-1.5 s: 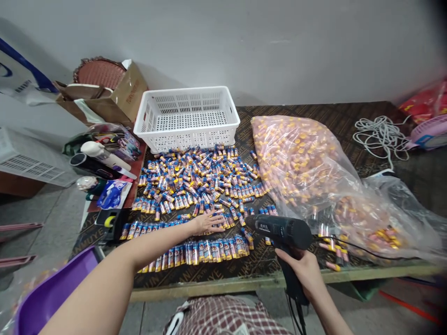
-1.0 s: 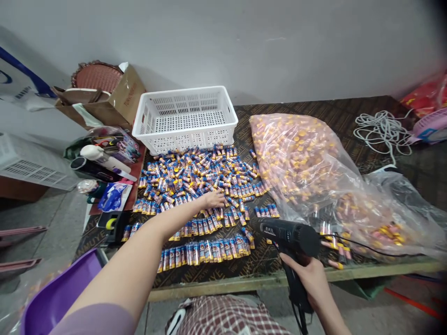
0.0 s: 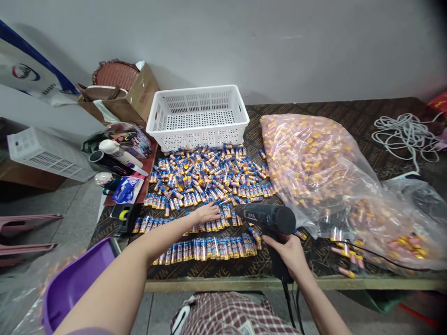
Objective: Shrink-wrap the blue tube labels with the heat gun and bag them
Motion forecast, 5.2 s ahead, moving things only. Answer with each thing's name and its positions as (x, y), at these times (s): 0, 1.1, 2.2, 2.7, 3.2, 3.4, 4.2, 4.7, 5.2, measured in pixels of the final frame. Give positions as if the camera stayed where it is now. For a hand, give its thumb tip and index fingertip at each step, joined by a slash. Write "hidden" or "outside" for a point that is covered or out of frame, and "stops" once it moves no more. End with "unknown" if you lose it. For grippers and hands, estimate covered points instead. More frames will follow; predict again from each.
black heat gun: (275, 224) (305, 235) (247, 228) (221, 229) (258, 241) (239, 239) (195, 237) (137, 233) (143, 239)
small blue-labelled tube with yellow cap: hidden hidden (173, 207) (131, 257) (139, 263) hidden hidden hidden hidden
left hand: (212, 217)/(220, 216) (227, 222)/(212, 205) (178, 209)/(174, 199) (138, 252)/(137, 244) (146, 259)/(148, 251) (150, 275)/(151, 265) (140, 274)/(144, 265) (112, 274)/(117, 265) (109, 272)/(115, 263)
right hand: (264, 236)/(264, 227) (294, 246)/(296, 239) (242, 244)/(241, 236) (215, 249)/(218, 239) (249, 260)/(254, 251) (233, 259)/(237, 251) (185, 260)/(191, 248) (127, 255)/(138, 243) (134, 263)/(144, 249)

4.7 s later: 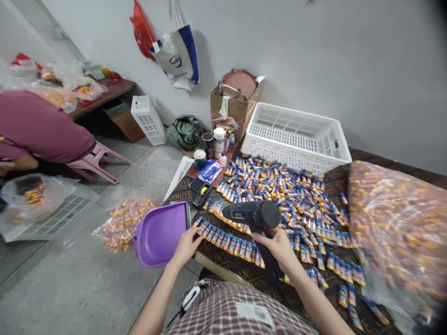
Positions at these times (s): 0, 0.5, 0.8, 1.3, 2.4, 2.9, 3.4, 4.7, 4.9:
black heat gun: (258, 219) (261, 227) (309, 262) (306, 256) (362, 276) (313, 251) (314, 251) (280, 236) (260, 224)
left hand: (202, 236)/(203, 231) (198, 233)/(200, 228) (212, 238)/(213, 232) (217, 246)/(219, 239) (255, 212)/(262, 207) (226, 204)/(226, 199) (206, 216)/(206, 211) (213, 188)/(214, 181) (195, 195)/(196, 190)
right hand: (252, 234)/(251, 227) (255, 243)/(255, 235) (302, 279)/(298, 270) (297, 270)/(294, 260) (349, 284)/(347, 280) (307, 265)/(301, 260) (304, 263)/(301, 259) (274, 250)/(272, 243) (254, 238)/(254, 231)

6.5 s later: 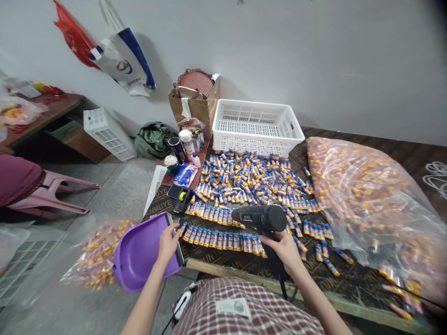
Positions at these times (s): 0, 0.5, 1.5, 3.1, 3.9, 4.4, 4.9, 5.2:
black heat gun: (265, 223) (231, 213) (319, 250) (266, 226) (222, 208) (223, 212) (285, 233) (273, 227)
left hand: (179, 229)/(180, 226) (173, 237)/(174, 232) (229, 187)/(232, 177) unknown
right hand: (259, 236)/(259, 230) (227, 228)/(228, 221) (306, 259)/(306, 258) (260, 239)/(260, 235) (217, 222)/(219, 217) (220, 226)/(221, 220) (274, 242)/(277, 241) (265, 239)/(265, 237)

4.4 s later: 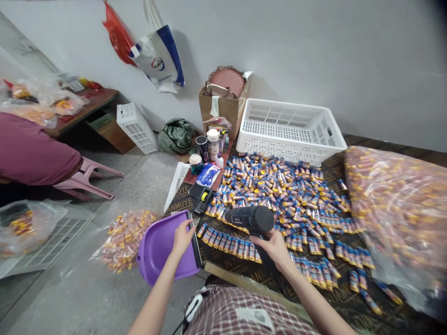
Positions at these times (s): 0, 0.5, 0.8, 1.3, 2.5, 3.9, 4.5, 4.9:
black heat gun: (254, 222) (329, 259) (314, 249) (300, 240) (321, 253) (264, 226) (266, 229) (357, 275)
left hand: (194, 226)/(194, 221) (224, 210)/(217, 199) (229, 200)/(223, 193) (224, 211)/(227, 209) (241, 219)/(229, 207) (190, 217)/(183, 209) (198, 225)/(196, 219) (261, 233)/(267, 224)
right hand: (251, 237)/(251, 230) (316, 268)/(316, 265) (306, 263)/(303, 258) (292, 252)/(290, 248) (314, 266)/(311, 260) (260, 240)/(259, 234) (264, 244)/(262, 238) (345, 287)/(341, 282)

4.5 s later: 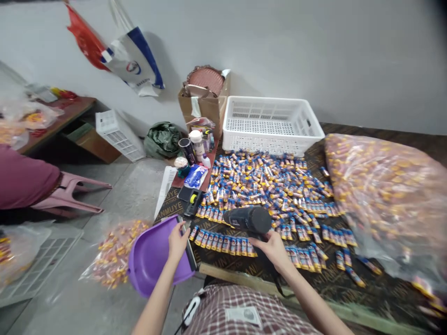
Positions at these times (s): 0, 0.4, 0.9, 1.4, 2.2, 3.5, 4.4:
black heat gun: (251, 223) (335, 255) (328, 259) (285, 234) (232, 219) (296, 245) (293, 269)
left hand: (188, 228)/(186, 222) (250, 228)/(255, 219) (259, 199)/(262, 190) (208, 216)/(210, 210) (185, 231)/(191, 227) (218, 215)/(218, 213) (183, 246)/(184, 243)
right hand: (250, 239)/(249, 233) (325, 268)/(323, 264) (318, 270)/(316, 266) (280, 248)/(277, 243) (230, 233)/(230, 227) (287, 259)/(286, 253) (291, 294)/(286, 279)

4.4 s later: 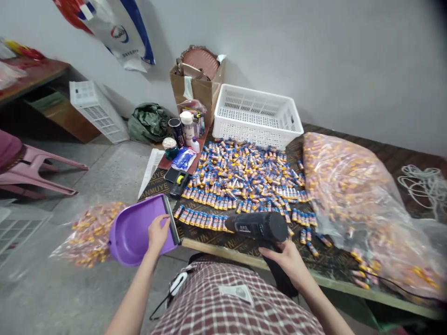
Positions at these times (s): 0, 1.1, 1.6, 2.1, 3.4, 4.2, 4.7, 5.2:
black heat gun: (264, 231) (366, 265) (399, 271) hidden (400, 280) (335, 248) (306, 239) (356, 262)
left hand: (168, 219)/(169, 217) (239, 277)/(235, 272) (287, 250)/(287, 241) (282, 209)/(284, 202) (278, 222)/(273, 215) (230, 242)/(222, 235) (219, 246)/(215, 239) (263, 239)/(262, 228)
right hand: (260, 248)/(258, 240) (369, 284)/(354, 270) (399, 289)/(386, 275) unknown

